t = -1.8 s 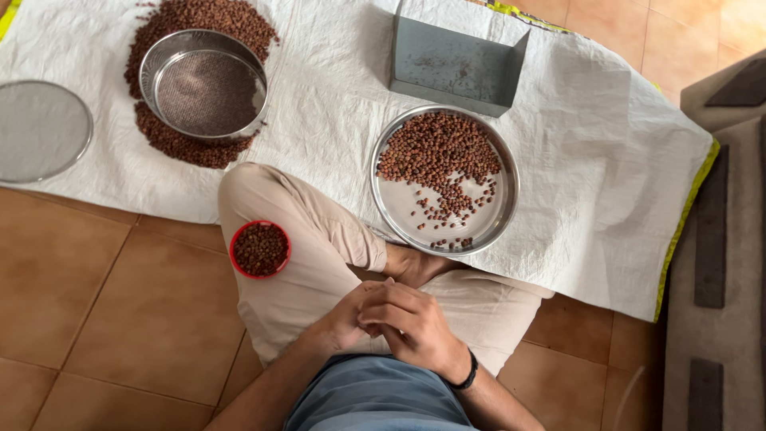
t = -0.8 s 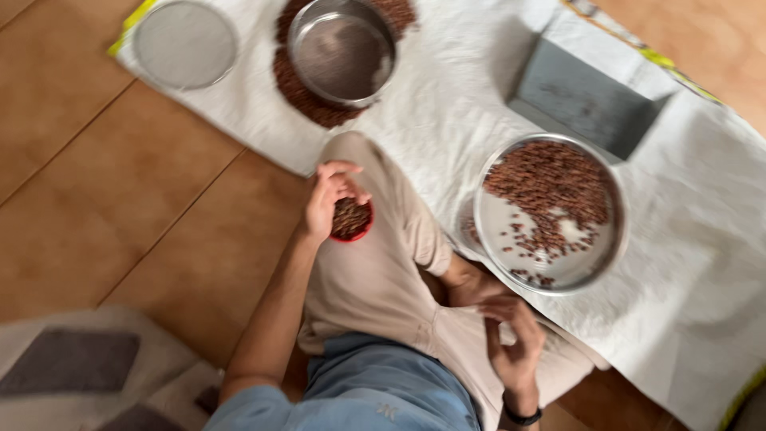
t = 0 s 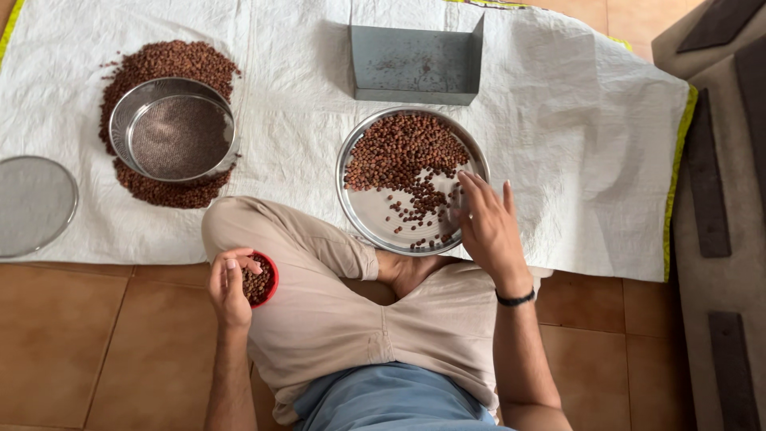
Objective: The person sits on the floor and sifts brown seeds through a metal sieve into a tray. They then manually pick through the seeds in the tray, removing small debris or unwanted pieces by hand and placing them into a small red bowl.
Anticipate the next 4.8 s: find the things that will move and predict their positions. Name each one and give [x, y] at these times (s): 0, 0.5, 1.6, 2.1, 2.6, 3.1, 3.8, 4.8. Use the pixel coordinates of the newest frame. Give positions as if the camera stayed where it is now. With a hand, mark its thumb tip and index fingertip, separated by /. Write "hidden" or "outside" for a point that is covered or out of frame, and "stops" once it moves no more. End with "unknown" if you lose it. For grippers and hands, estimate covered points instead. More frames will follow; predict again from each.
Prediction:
left hand: [230, 260]/[248, 253] [346, 225]/[346, 218] [392, 212]/[399, 200] [390, 219]/[394, 213] [398, 196]/[398, 196] [381, 193]/[384, 203] [396, 217]/[401, 214] [406, 219]/[409, 217]
right hand: [463, 209]/[461, 175] [470, 207]/[462, 185] [437, 212]/[421, 193] [437, 217]/[424, 195] [442, 217]/[432, 193] [440, 218]/[436, 210] [435, 226]/[433, 221] [460, 211]/[456, 208]

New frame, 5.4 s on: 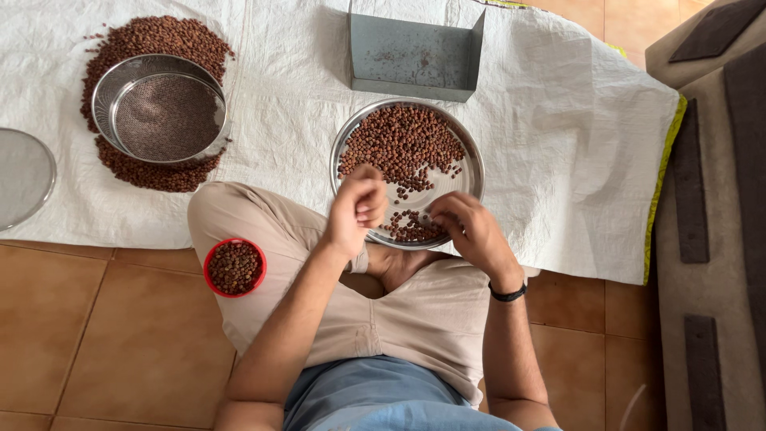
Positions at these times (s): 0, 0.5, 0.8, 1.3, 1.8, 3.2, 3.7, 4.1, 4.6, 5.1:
left hand: [375, 181]/[379, 191] [386, 187]/[384, 194] [381, 205]/[381, 210] [387, 216]/[384, 217] [331, 158]/[342, 168] [394, 199]/[400, 201] [397, 205]/[404, 202] [386, 183]/[391, 186] [363, 181]/[371, 188] [259, 165]/[267, 168]
right hand: [440, 216]/[435, 213] [417, 217]/[410, 214] [407, 219]/[401, 218] [431, 217]/[425, 214] [480, 179]/[473, 172] [422, 197]/[418, 191] [431, 197]/[428, 193] [421, 196]/[418, 192] [417, 199]/[413, 196] [423, 188]/[424, 190]

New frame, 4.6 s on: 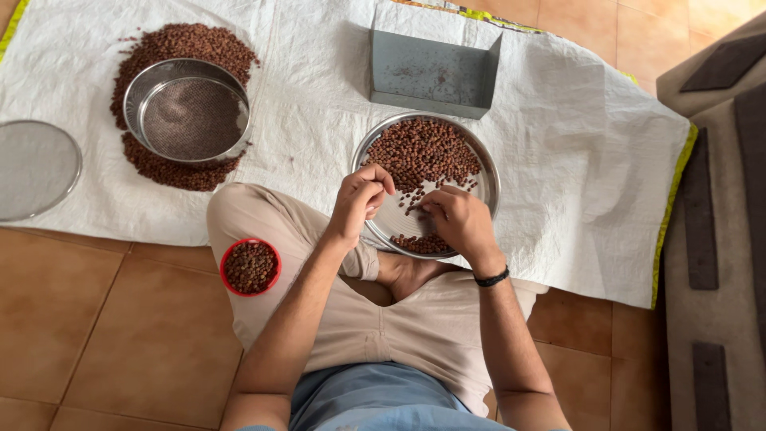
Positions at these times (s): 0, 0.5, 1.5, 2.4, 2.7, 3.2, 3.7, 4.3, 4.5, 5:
left hand: [378, 186]/[386, 193] [278, 166]/[285, 169] [291, 156]/[278, 143] [289, 115]/[298, 122] [349, 121]/[353, 128] [409, 180]/[411, 183] [404, 178]/[407, 181] [363, 152]/[369, 165] [382, 150]/[386, 161] [384, 176]/[390, 173]
right hand: [430, 206]/[425, 203] [436, 196]/[437, 198] [431, 183]/[430, 181] [440, 175]/[438, 174] [430, 189]/[429, 186] [442, 195]/[432, 183] [460, 193]/[455, 184] [445, 198]/[442, 195] [437, 197]/[438, 197] [436, 183]/[430, 180]

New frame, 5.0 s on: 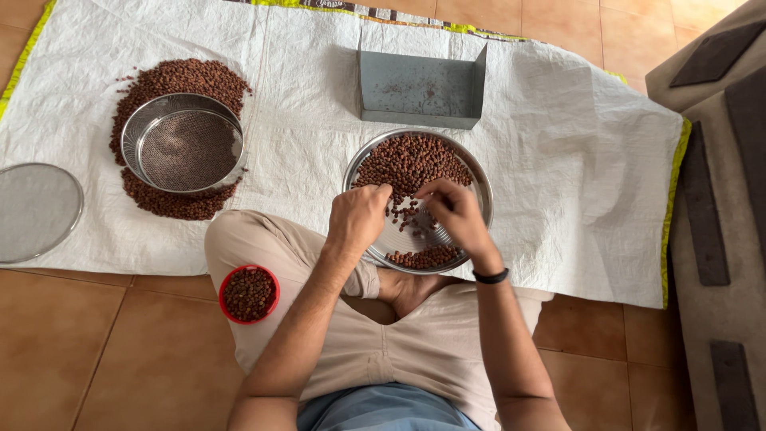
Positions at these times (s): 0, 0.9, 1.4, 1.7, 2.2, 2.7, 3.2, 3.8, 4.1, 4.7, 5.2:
left hand: [375, 194]/[380, 191] [376, 197]/[382, 190] [379, 198]/[381, 193] [388, 203]/[387, 202] [368, 167]/[376, 189] [386, 186]/[392, 186] [385, 190]/[390, 189] [382, 187]/[388, 186] [356, 173]/[362, 180] [377, 199]/[385, 204] [427, 232]/[430, 261]
right hand: [423, 197]/[417, 195] [405, 196]/[399, 189] [406, 201]/[406, 192] [412, 202]/[409, 192] [415, 196]/[409, 192] [416, 198]/[413, 191] [414, 199]/[412, 195] [447, 209]/[439, 205] [453, 211]/[445, 204] [464, 209]/[454, 202] [437, 240]/[424, 227]

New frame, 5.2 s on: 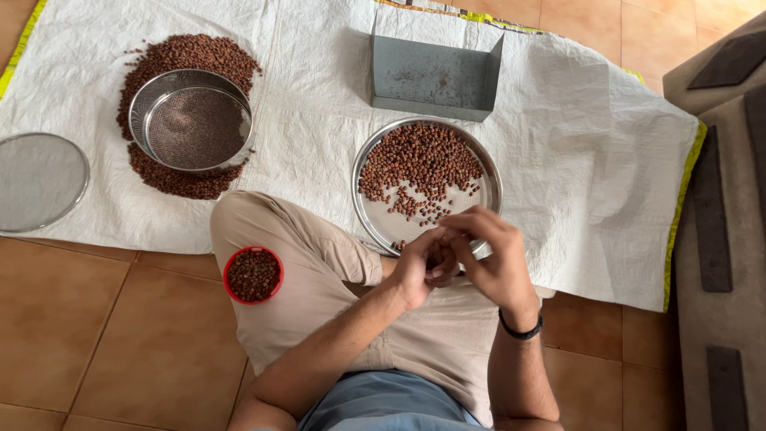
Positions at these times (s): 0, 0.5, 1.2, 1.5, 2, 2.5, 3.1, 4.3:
small handful of brown seeds: [438, 256] [419, 247] [371, 232] [348, 225] [306, 212] [303, 217] [259, 241] hidden
left hand: [440, 224]/[441, 253] [425, 217]/[433, 241] [373, 202]/[378, 209] [405, 229]/[405, 226] [298, 176]/[308, 195] [293, 184]/[305, 201] [249, 211]/[261, 222] [185, 231]/[239, 219]
right hand: [453, 234]/[441, 221] [462, 219]/[454, 209] [461, 223]/[451, 193] [452, 219]/[437, 192] [422, 222]/[404, 193] [404, 226]/[379, 199] [397, 218]/[371, 195] [446, 227]/[437, 213]

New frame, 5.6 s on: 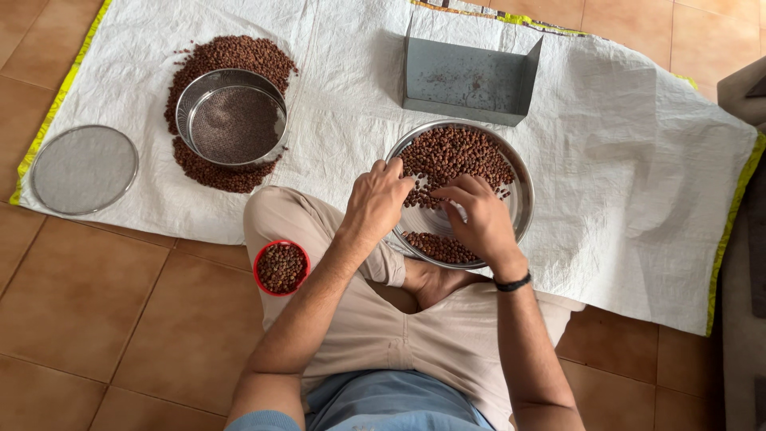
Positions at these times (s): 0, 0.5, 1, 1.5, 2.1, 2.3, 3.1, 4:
left hand: [394, 190]/[403, 182] [389, 198]/[399, 186] [387, 168]/[390, 178] [412, 196]/[412, 197] [408, 194]/[414, 188] [389, 167]/[391, 174] [391, 172]/[399, 168] [396, 164]/[402, 164]
right hand: [445, 203]/[435, 193] [429, 187]/[423, 182] [428, 191]/[423, 183] [429, 184]/[429, 181] [436, 178]/[430, 173] [429, 179]/[426, 173] [423, 173]/[419, 169] [436, 169]/[431, 171]

